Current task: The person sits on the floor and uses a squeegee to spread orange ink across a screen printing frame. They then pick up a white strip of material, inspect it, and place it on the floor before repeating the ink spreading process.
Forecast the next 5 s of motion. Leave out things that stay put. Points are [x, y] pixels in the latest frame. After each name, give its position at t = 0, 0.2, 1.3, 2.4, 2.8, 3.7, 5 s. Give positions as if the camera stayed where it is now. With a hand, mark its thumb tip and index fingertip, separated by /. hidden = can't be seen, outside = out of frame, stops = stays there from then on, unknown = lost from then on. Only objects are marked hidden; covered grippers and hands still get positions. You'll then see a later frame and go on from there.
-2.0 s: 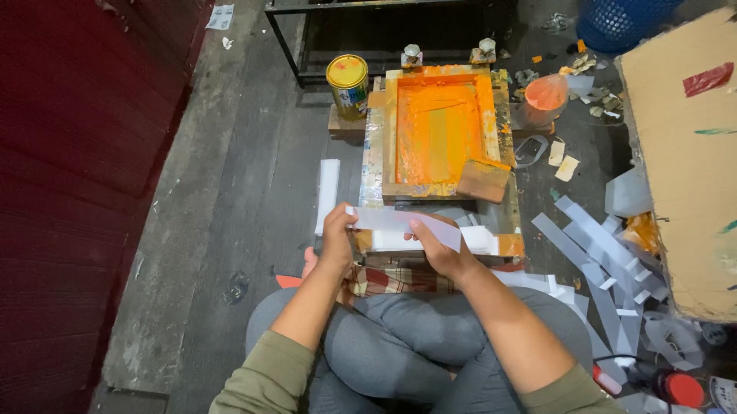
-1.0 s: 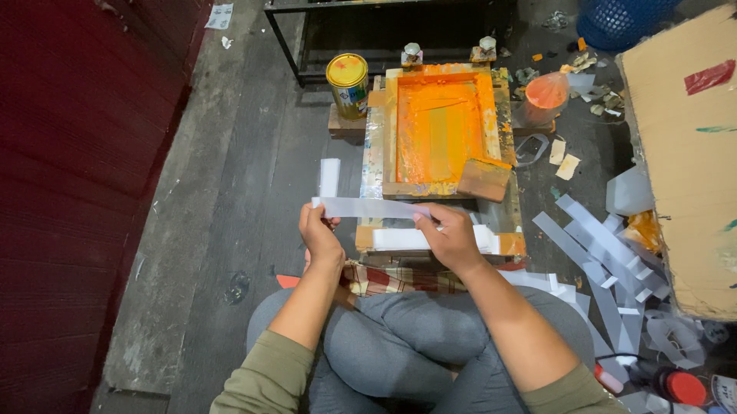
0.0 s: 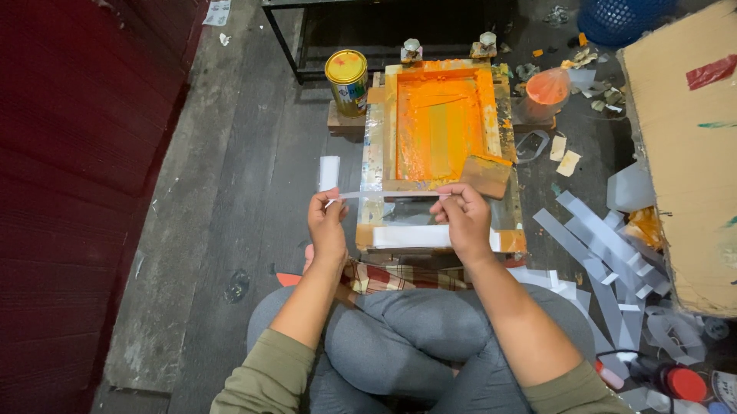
translucent white strip: [391, 194] [394, 195] [413, 209] [421, 217] [427, 216] [407, 238] [427, 169]
wooden squeegee: [485, 176] [485, 176] [485, 176] [485, 176] [485, 176] [484, 182] [508, 100]
orange-inked screen printing frame: [441, 129] [441, 129] [441, 129] [441, 129] [441, 129] [441, 129] [447, 91]
left hand: [340, 202]/[337, 198] [341, 202]/[339, 201] [352, 197]/[341, 193] [414, 238]/[426, 249] [417, 238]/[425, 250] [407, 263]/[415, 263] [423, 197]/[416, 190]
right hand: [444, 199]/[438, 193] [451, 197]/[446, 191] [454, 196]/[459, 184] [422, 205]/[416, 188] [443, 192]/[432, 181] [462, 200]/[465, 158] [473, 133]/[490, 106]

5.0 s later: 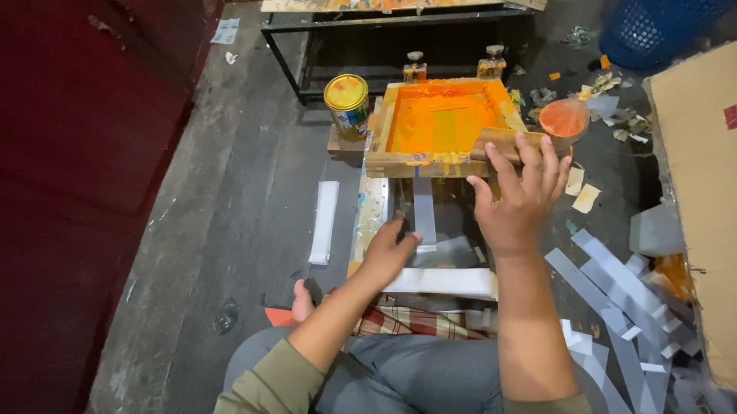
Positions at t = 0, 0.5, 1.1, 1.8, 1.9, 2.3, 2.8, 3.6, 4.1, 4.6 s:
wooden squeegee: [508, 146] [506, 149] [502, 150] [495, 176] [494, 183] [482, 217] [473, 237] [442, 192] [437, 192] [443, 176]
orange-inked screen printing frame: [444, 127] [445, 128] [442, 129] [442, 141] [444, 144] [443, 162] stops
left hand: [417, 238]/[411, 228] [446, 273]/[433, 241] [452, 280]/[440, 245] [450, 283]/[441, 248] [449, 286]/[443, 250] [396, 292]/[400, 254] [404, 290]/[390, 247] [404, 257]/[394, 229] [406, 254]/[396, 232] [399, 249]/[385, 218]
right hand: [472, 175]/[489, 149] [469, 180]/[488, 153] [471, 179]/[489, 154] [466, 206]/[484, 173] [471, 212]/[481, 177] [461, 236]/[460, 195] [467, 234]/[479, 223] [445, 200]/[434, 181] [449, 200]/[441, 194] [446, 190]/[440, 165]

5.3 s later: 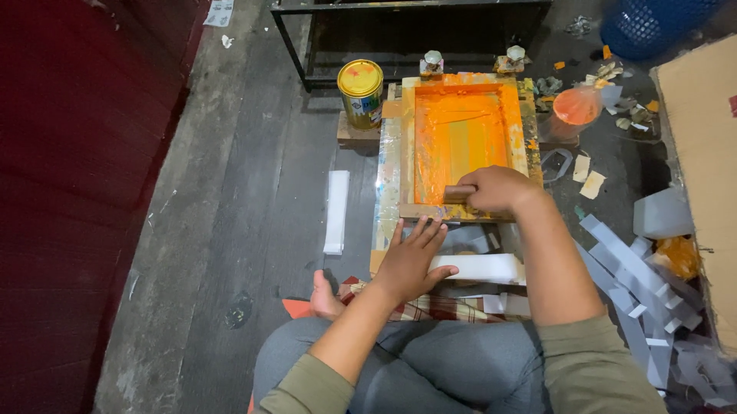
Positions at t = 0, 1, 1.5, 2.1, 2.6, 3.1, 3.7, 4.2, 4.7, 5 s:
wooden squeegee: [466, 193] [464, 158] [464, 166] [464, 194] [464, 176] [464, 173] [464, 189] [464, 157] [463, 168] [463, 184]
left hand: [457, 267]/[445, 230] [443, 248]/[424, 214] [431, 238]/[411, 208] [458, 278]/[448, 231] [442, 250]/[426, 214] [425, 236]/[404, 204] [455, 267]/[443, 225] [433, 243]/[415, 209] [433, 241]/[415, 209] [432, 241]/[421, 215]
right hand: [477, 202]/[458, 189] [472, 169]/[458, 150] [466, 179]/[459, 156] [480, 203]/[458, 190] [473, 184]/[456, 173] [465, 186]/[459, 160] [472, 200]/[456, 189] [468, 170]/[460, 146] [465, 181]/[457, 157] [471, 197]/[456, 177]

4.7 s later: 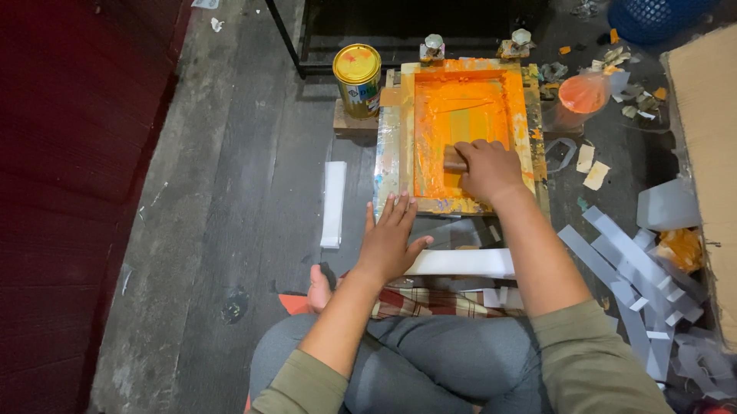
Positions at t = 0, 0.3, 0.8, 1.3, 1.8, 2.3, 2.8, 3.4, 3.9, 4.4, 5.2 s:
wooden squeegee: [464, 160] [464, 177] [461, 173] [461, 161] [460, 180] [463, 154] [461, 185] [459, 162] [456, 185] [462, 148] [459, 187]
right hand: [465, 174]/[458, 148] [473, 191]/[456, 170] [471, 183]/[451, 172] [463, 175]/[454, 148] [470, 188]/[457, 186] [464, 170]/[455, 143] [468, 195]/[448, 185] [457, 173]/[448, 149] [468, 192]/[455, 190] [469, 158]/[461, 141] [477, 193]/[454, 194]

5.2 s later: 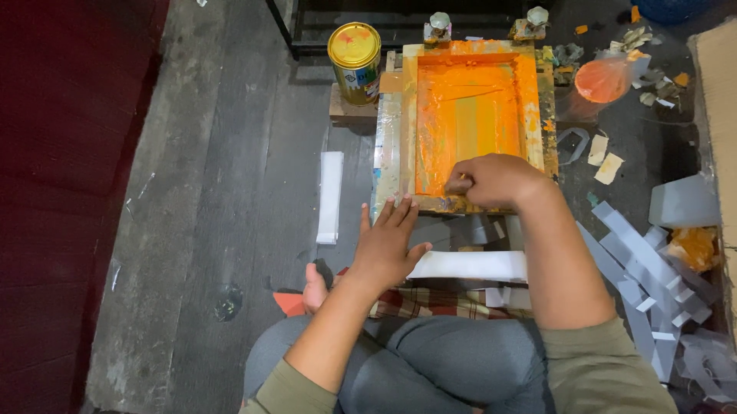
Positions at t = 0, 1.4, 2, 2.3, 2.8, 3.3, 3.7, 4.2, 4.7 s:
translucent white strip: hidden hidden hidden hidden [465, 216] [465, 186] [458, 190] [455, 234] [458, 266]
wooden squeegee: [465, 186] [544, 194] [523, 194] [524, 191] [536, 177] [552, 146] [555, 149] [554, 160] [529, 189]
orange-inked screen printing frame: [471, 124] [471, 124] [474, 132] [472, 134] [476, 122] [480, 107] [484, 110] [484, 116] [471, 131]
left hand: [429, 243]/[415, 206] [433, 244]/[423, 207] [415, 229]/[402, 199] [415, 231]/[401, 201] [403, 225]/[392, 199] [457, 225]/[468, 207] [453, 221]/[455, 214] [383, 249]/[390, 242] [372, 243]/[371, 246]
right hand: [484, 195]/[459, 194] [560, 219]/[546, 182] [509, 223]/[509, 180] [503, 218]/[514, 168] [516, 207]/[527, 165] [522, 180]/[558, 150] [523, 180]/[561, 152] [522, 192]/[551, 161] [501, 216]/[502, 174]

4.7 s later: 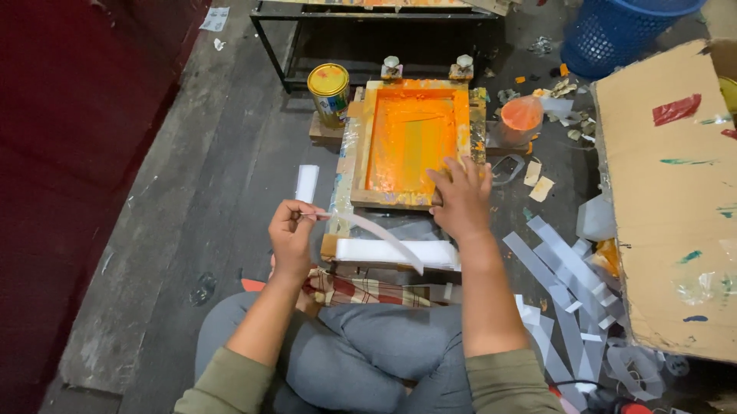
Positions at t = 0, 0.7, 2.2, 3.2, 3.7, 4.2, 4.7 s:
translucent white strip: [374, 229] [364, 211] [402, 230] [403, 223] [376, 214] [334, 200] [327, 197]
left hand: [313, 213]/[311, 214] [302, 207]/[300, 206] [371, 232]/[372, 232] [351, 215]/[352, 216] [319, 205]/[323, 205] [286, 195]/[289, 196] [276, 195]/[278, 196]
right hand: [433, 211]/[430, 175] [443, 169]/[398, 180] [363, 217]/[347, 210] [379, 211]/[361, 208] [393, 222]/[384, 223] [374, 204]/[361, 215] [383, 209]/[379, 202]

